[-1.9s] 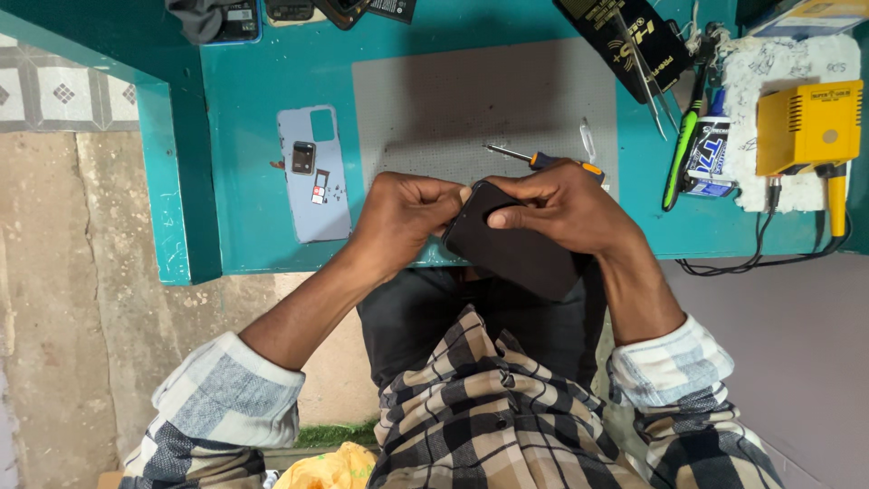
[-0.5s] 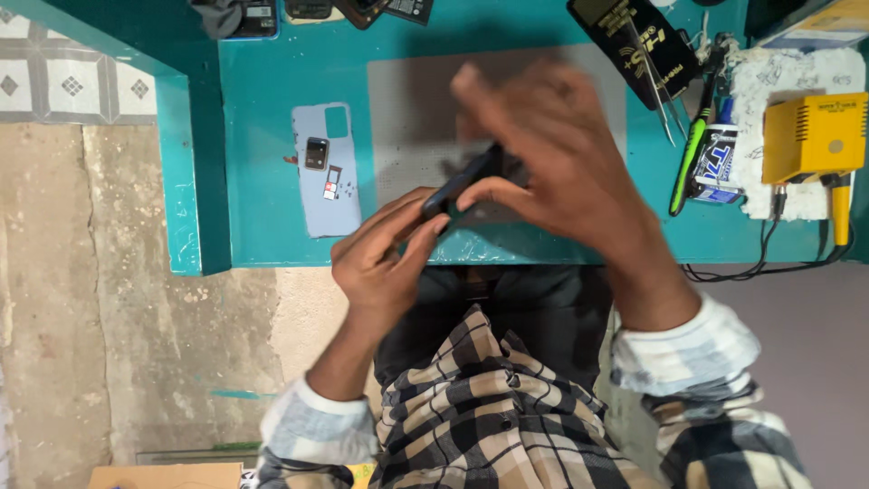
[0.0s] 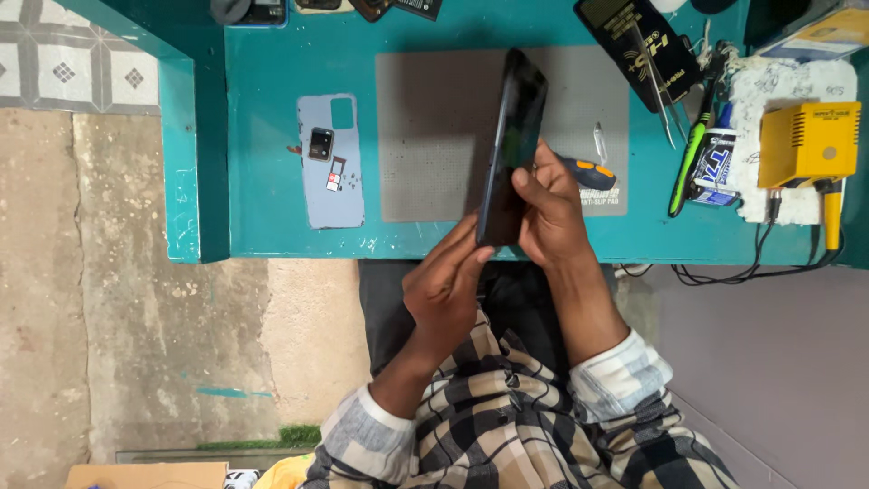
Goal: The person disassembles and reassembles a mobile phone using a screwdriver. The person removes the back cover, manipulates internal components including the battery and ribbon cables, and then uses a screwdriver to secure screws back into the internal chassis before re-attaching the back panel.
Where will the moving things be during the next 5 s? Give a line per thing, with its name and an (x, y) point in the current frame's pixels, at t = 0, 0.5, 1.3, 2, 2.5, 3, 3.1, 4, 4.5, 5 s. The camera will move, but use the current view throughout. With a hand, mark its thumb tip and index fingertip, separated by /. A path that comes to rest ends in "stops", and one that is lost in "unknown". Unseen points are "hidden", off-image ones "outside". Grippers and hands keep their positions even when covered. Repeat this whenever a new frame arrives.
black smartphone with open back: (512, 147) (530, 143) (522, 147) (517, 143) (515, 150) (515, 150) (515, 149) (542, 156) stops
left hand: (488, 245)/(481, 219) (493, 245)/(492, 216) (464, 227)/(463, 206) (448, 201)/(455, 191) (448, 212)/(463, 199) (462, 212)/(475, 218) (462, 212)/(476, 222) (490, 230)/(495, 206) (494, 225)/(498, 202) (491, 221)/(495, 200)
right hand: (519, 169)/(508, 128) (537, 172)/(528, 119) (516, 174)/(525, 118) (506, 163)/(532, 105) (506, 171)/(525, 111) (504, 173)/(522, 105) (505, 172)/(520, 105) (531, 179)/(542, 105) (537, 179)/(547, 104) (529, 184)/(540, 112)

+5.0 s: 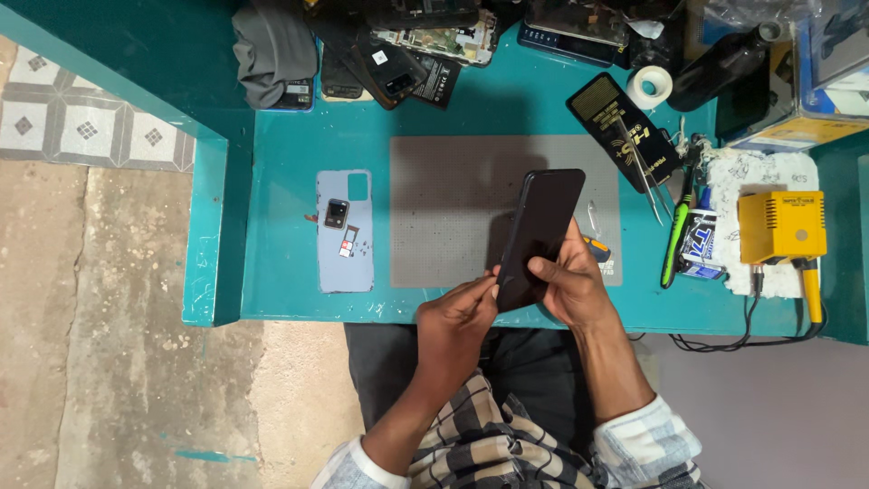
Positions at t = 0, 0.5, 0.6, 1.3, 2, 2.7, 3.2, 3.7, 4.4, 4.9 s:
black smartphone with open back: (540, 240) (535, 245) (535, 245) (529, 250) (527, 248) (527, 237) (497, 227) (462, 208) (449, 208) (456, 208)
left hand: (495, 294)/(498, 275) (496, 290)/(495, 265) (496, 291)/(495, 268) (490, 293)/(485, 280) (491, 276)/(493, 265) (487, 257)/(490, 247) (448, 230)/(482, 227) (434, 233)/(456, 215) (417, 226)/(448, 214) (420, 221)/(454, 212)
right hand: (530, 262)/(538, 197) (525, 266)/(528, 203) (525, 266)/(528, 203) (522, 271)/(524, 208) (520, 272)/(523, 208) (518, 264)/(526, 205) (486, 242)/(492, 234) (486, 255)/(502, 201) (461, 293)/(497, 207) (461, 292)/(499, 205)

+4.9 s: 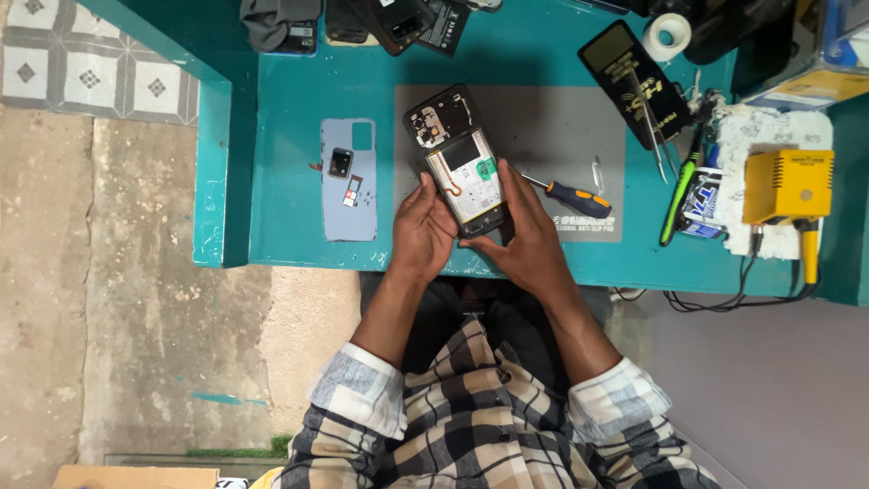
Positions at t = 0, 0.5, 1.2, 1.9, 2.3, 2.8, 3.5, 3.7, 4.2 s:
black smartphone with open back: (459, 162) (457, 158) (457, 153) (455, 148) (452, 145) (452, 148) (444, 150) stops
gray and orange screwdriver: (563, 194) (563, 194) (563, 194) (573, 173) (567, 189) (554, 197) (527, 218) (513, 228) (517, 227)
left hand: (422, 174)/(456, 166) (422, 172)/(454, 161) (431, 173)/(452, 160) (461, 180)/(458, 152) (464, 184)/(454, 150) (462, 186)/(452, 153) (463, 187)/(442, 156) stops
right hand: (461, 247)/(502, 159) (461, 244)/(502, 155) (471, 247)/(515, 153) (569, 194)/(585, 168) (564, 205)/(584, 190) (522, 209)/(528, 189) (524, 227)/(526, 204) (513, 236)/(517, 216) (512, 235)/(518, 215)

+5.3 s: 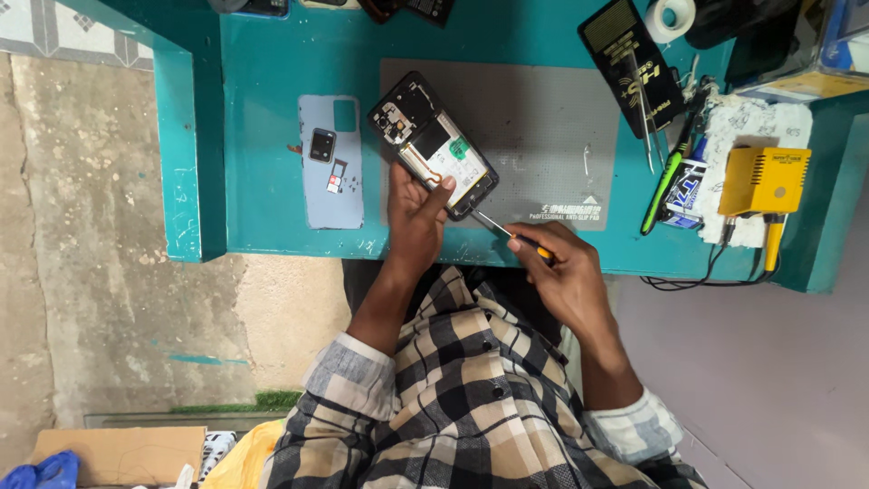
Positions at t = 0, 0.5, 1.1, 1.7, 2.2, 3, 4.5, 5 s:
black smartphone with open back: (433, 145) (438, 146) (439, 145) (441, 136) (443, 140) (436, 132) (447, 130) (446, 130)
gray and orange screwdriver: (519, 239) (502, 245) (497, 245) (481, 237) (474, 227) (487, 217) (645, 282) (635, 281)
left hand: (450, 182)/(427, 146) (454, 185)/(434, 152) (455, 182)/(436, 151) (451, 168)/(444, 158) (451, 168)/(441, 152) (445, 166)/(436, 153) (490, 232)/(440, 163) (499, 228)/(445, 163)
right hand: (508, 246)/(508, 222) (501, 254)/(501, 225) (497, 254)/(498, 225) (487, 257)/(485, 222) (488, 258)/(492, 238) (500, 255)/(490, 208) (635, 310)/(752, 255) (617, 300)/(736, 258)

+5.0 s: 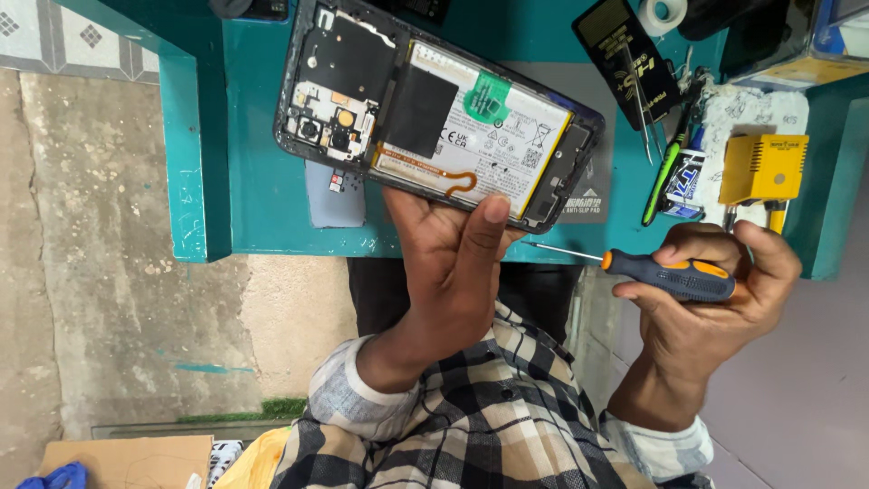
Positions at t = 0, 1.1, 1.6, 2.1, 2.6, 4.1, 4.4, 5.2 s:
black smartphone with open back: (439, 114) (451, 117) (458, 155) (439, 150) (445, 148) (454, 155) (446, 158) (458, 152)
gray and orange screwdriver: (634, 266) (575, 308) (560, 316) (584, 322) (620, 321) (616, 235) (562, 203) (551, 181)
left hand: (493, 210)/(440, 149) (512, 219)/(441, 148) (505, 230)/(451, 152) (492, 226)/(428, 149) (505, 236)/(438, 157) (501, 217)/(445, 156) (479, 205)/(444, 165) (478, 207)/(482, 215)
right hand: (616, 286)/(735, 239) (538, 260)/(554, 224) (532, 282)/(535, 244) (544, 291)/(552, 255) (555, 266)/(582, 260) (559, 226)/(573, 183) (521, 205)/(523, 178) (518, 180)/(525, 164)

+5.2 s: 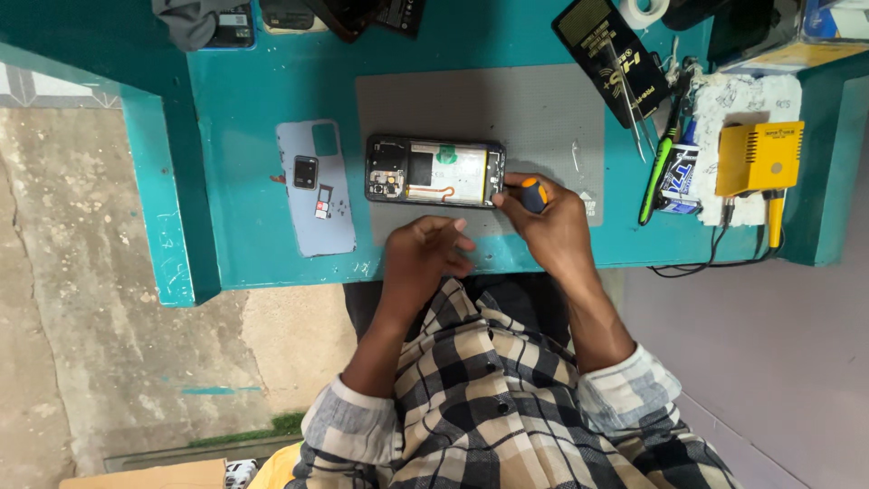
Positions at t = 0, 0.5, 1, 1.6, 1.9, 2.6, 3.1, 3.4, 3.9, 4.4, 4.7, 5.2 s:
gray and orange screwdriver: (531, 194) (601, 209) (550, 195) (537, 195) (533, 197) (507, 201) (503, 207) (509, 201) (508, 181) (500, 195) (494, 204) (482, 193)
left hand: (459, 226)/(464, 233) (476, 209)/(465, 163) (477, 206)/(475, 172) (476, 207)/(476, 171) (475, 206)/(477, 171) (454, 193)/(468, 164) (455, 195)/(471, 165) (458, 195)/(471, 168) (458, 195)/(471, 169) (455, 200)/(480, 177) (464, 196)/(484, 197) (469, 194)/(483, 197)
right hand: (497, 196)/(504, 178) (619, 169)/(595, 176) (532, 200)/(587, 154) (513, 201)/(559, 163) (511, 201)/(554, 164) (492, 205)/(508, 174) (495, 211)/(516, 192) (492, 206)/(533, 181) (497, 189)/(528, 154) (495, 201)/(503, 177) (468, 219)/(498, 191) (501, 201)/(498, 182)

